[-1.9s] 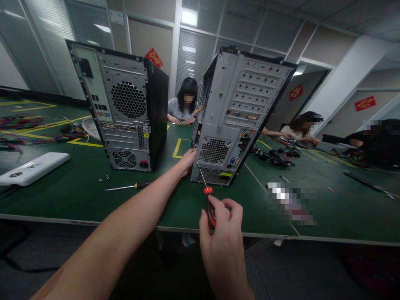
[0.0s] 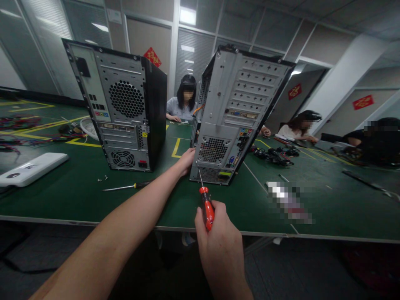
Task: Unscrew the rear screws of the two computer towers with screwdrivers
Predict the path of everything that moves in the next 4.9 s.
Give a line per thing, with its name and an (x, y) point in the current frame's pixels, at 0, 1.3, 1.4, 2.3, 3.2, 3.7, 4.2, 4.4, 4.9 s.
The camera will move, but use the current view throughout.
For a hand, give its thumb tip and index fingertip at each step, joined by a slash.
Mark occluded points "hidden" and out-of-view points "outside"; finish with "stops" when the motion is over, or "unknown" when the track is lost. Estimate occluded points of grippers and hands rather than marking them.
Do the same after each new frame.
right hand: (203, 209)/(205, 209) (203, 209)/(207, 208) (204, 209)/(206, 208) (203, 208)/(209, 212) (207, 208)/(207, 194) (204, 208)/(204, 196) (204, 210)/(207, 200) (209, 212)/(209, 202) (206, 206)/(207, 199)

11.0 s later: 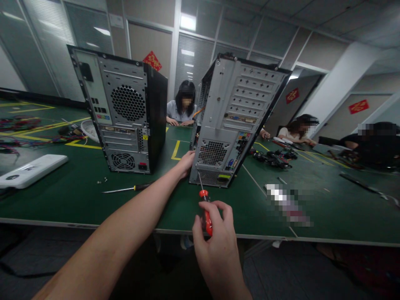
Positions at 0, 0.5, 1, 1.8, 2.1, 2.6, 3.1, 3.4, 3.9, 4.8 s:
right hand: (201, 215)/(199, 204) (203, 214)/(199, 201) (204, 213)/(201, 199) (205, 214)/(201, 197) (205, 213)/(204, 195) (202, 211)/(208, 196) (203, 210)/(204, 203) (205, 214)/(202, 202) (206, 213)/(205, 199) (203, 214)/(200, 203)

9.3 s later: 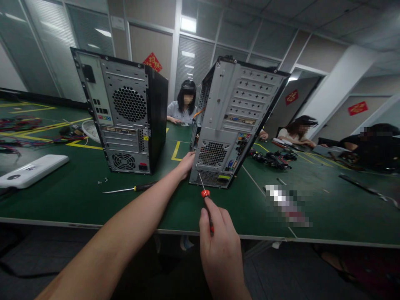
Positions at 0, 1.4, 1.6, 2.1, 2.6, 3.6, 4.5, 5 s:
right hand: (205, 213)/(203, 198) (204, 216)/(197, 204) (204, 216)/(197, 203) (204, 216)/(197, 203) (204, 215)/(199, 201) (204, 210)/(206, 200) (201, 210)/(205, 198) (211, 207)/(210, 202)

